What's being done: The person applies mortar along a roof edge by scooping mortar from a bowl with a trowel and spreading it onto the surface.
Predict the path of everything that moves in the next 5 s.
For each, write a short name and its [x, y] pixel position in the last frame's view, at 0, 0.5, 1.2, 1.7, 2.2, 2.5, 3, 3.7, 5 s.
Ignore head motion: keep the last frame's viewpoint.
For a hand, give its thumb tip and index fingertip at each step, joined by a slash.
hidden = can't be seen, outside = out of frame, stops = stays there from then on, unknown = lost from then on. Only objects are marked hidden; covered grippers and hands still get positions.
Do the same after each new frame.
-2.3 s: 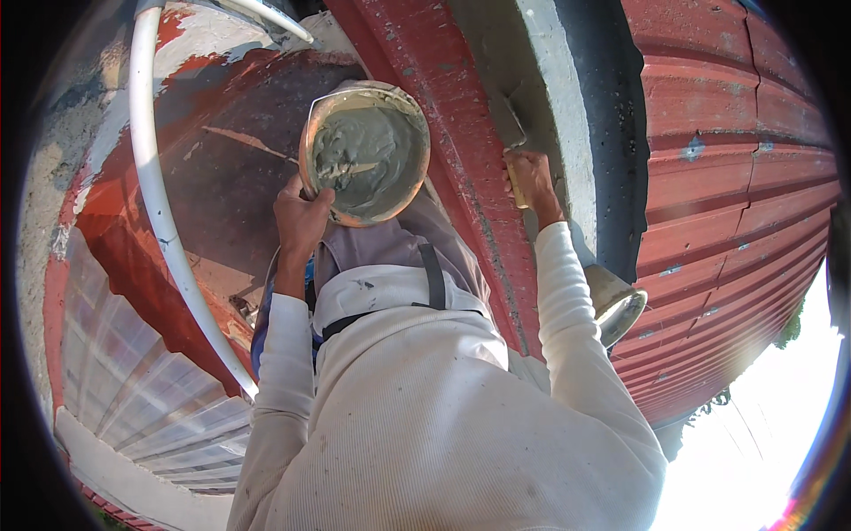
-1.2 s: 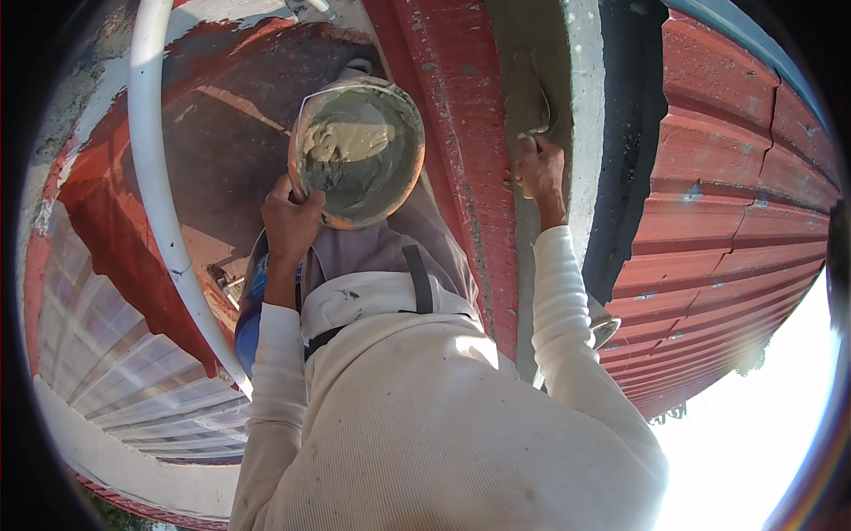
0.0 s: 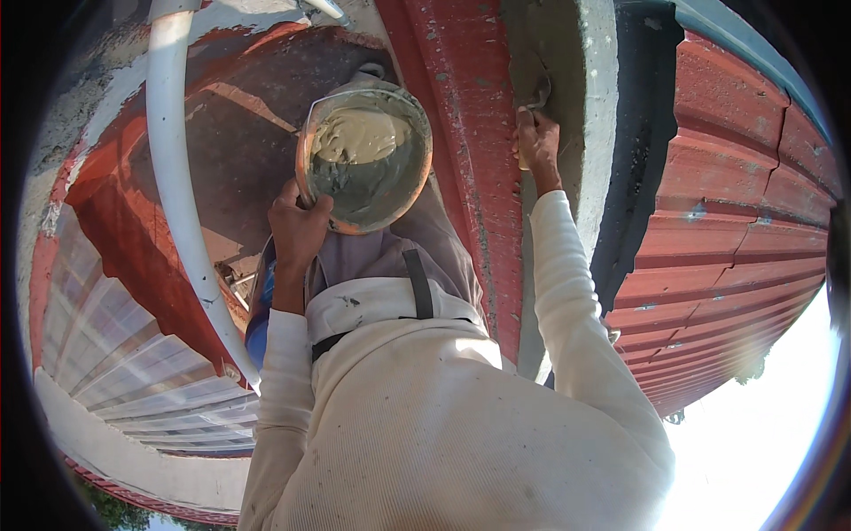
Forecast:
orange mortar bucket: [364, 157] [361, 155] [337, 163] [347, 169] [358, 167] [354, 162] [361, 153] [366, 150] [405, 164]
wooden-handled trowel: [539, 104] [547, 139] [504, 118] [512, 142] [516, 175] [535, 203] [521, 203] [535, 243] [420, 163]
left hand: [325, 193]/[319, 179] [319, 193]/[314, 176] [297, 197]/[295, 182] [306, 198]/[305, 180] [311, 198]/[309, 175] [313, 192]/[311, 168] [318, 184]/[320, 157] [326, 172]/[325, 143] [364, 185]/[366, 166]
right hand: [519, 110]/[515, 126] [519, 139]/[523, 142] [485, 120]/[492, 125] [495, 149]/[499, 152] [498, 177]/[502, 180] [516, 203]/[518, 205] [507, 212]/[511, 211] [523, 248]/[523, 251] [437, 169]/[436, 167]

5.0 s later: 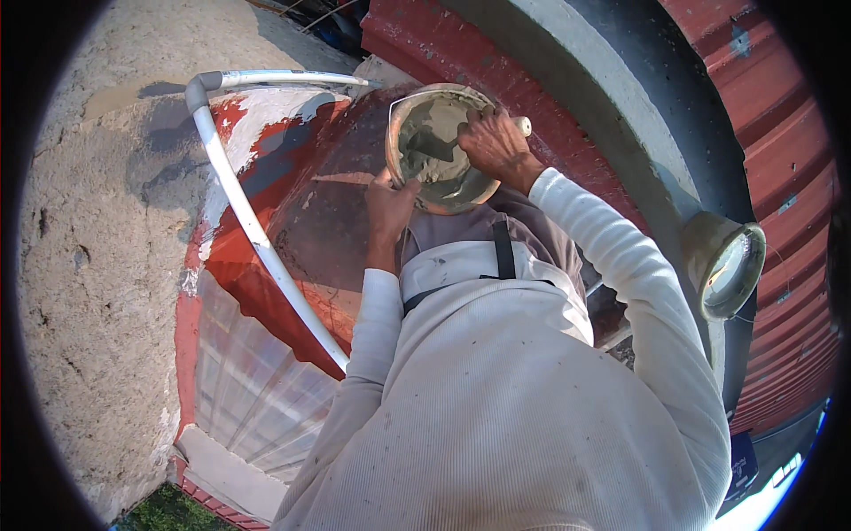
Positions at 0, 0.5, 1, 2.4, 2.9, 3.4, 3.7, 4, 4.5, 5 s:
orange mortar bucket: [443, 147] [448, 145] [445, 135] [412, 112] [408, 109] [429, 120] [440, 123] [443, 124] [435, 121] [423, 119]
wooden-handled trowel: [456, 141] [439, 153] [486, 156] outside outside [452, 112] [446, 151] [461, 153] [484, 107] [465, 1]
left hand: [416, 177]/[414, 164] [416, 175]/[414, 163] [417, 164]/[413, 153] [389, 150]/[380, 134] [386, 145]/[379, 136] [402, 153]/[399, 147] [412, 158]/[408, 152] [415, 161]/[410, 154] [412, 156]/[409, 148] [402, 158]/[394, 142]
right hand: [472, 139]/[473, 138] [453, 172]/[463, 162] [491, 169]/[498, 161] outside outside [475, 104]/[473, 99] [465, 147]/[468, 143] [471, 154]/[471, 147] [484, 121]/[483, 121] [456, 12]/[465, 21]

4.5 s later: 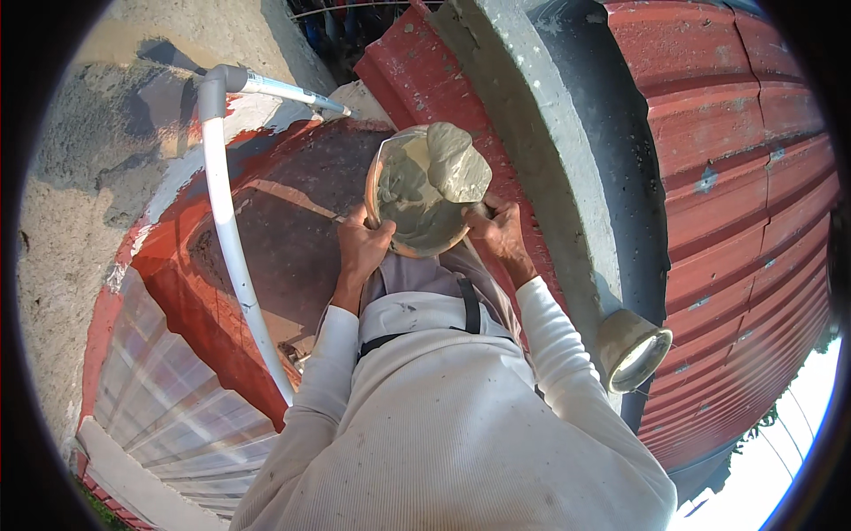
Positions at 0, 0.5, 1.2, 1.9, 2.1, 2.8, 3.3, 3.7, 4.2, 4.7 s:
orange mortar bucket: [420, 191] [406, 180] [392, 175] [390, 176] [386, 177] [390, 190] [375, 209] [365, 214] [389, 212] [388, 209]
wooden-handled trowel: [471, 192] [492, 81] [483, 44] [484, 59] [504, 68] [476, 70] [475, 99] [485, 109] [532, 171] [520, 152]
left hand: [390, 220]/[387, 208] [380, 219]/[374, 198] [367, 219]/[357, 192] [363, 221]/[355, 198] [362, 222]/[353, 198] [361, 230]/[353, 211] [341, 248]/[337, 235] [327, 253]/[324, 237] [338, 241]/[337, 221] [333, 237]/[331, 216]
right hand: [467, 207]/[464, 204] [479, 88]/[481, 99] [470, 48]/[474, 63] [472, 69]/[481, 78] [485, 78]/[496, 91] [461, 78]/[473, 85] [461, 112]/[470, 115] [467, 127]/[476, 122] [506, 176]/[509, 174] [508, 164]/[513, 163]

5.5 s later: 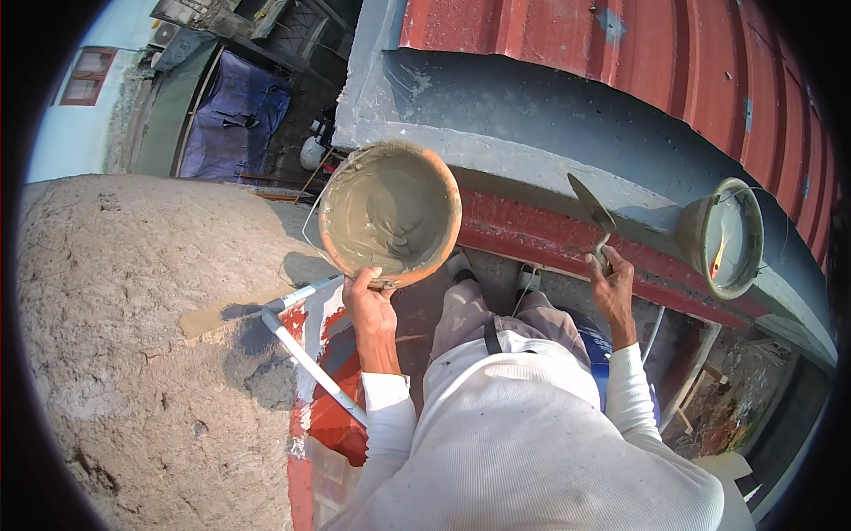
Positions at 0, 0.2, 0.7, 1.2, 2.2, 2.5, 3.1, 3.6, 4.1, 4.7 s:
orange mortar bucket: [390, 214] [391, 146] [406, 121] [399, 125] stops
wooden-handled trowel: [602, 232] [619, 236] [618, 242] [470, 124] [431, 140] [421, 145] stops
left hand: [375, 265]/[363, 248] [373, 191]/[362, 177] [376, 149]/[374, 144] [422, 253]/[418, 257] [407, 291]/[411, 48] outside/[726, 13] unknown
right hand: [589, 254]/[593, 256] [600, 253]/[604, 257] [598, 251]/[601, 265] [511, 145]/[518, 140] [608, 136]/[611, 147] [599, 156]/[607, 158] [598, 152]/[608, 164] [590, 150]/[597, 166] [590, 153]/[594, 172] [594, 144]/[598, 162]

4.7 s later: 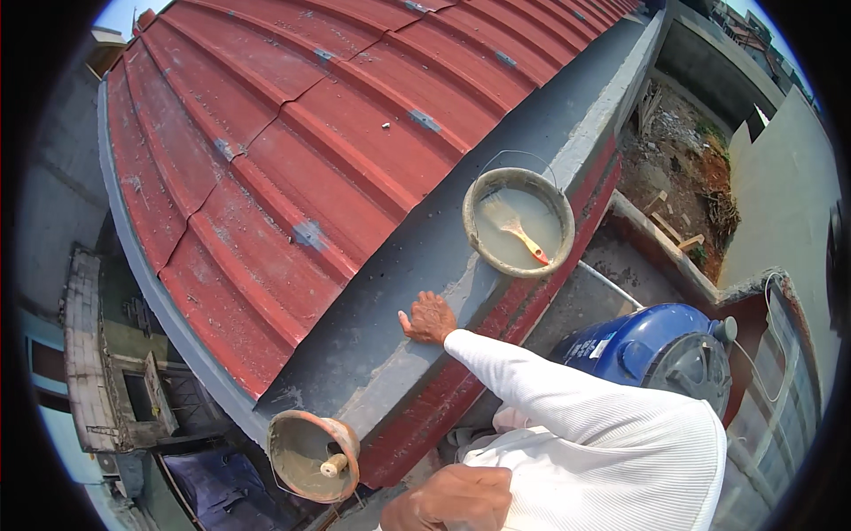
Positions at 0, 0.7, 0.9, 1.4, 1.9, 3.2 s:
left hand: outside/[455, 516] outside outside outside outside outside

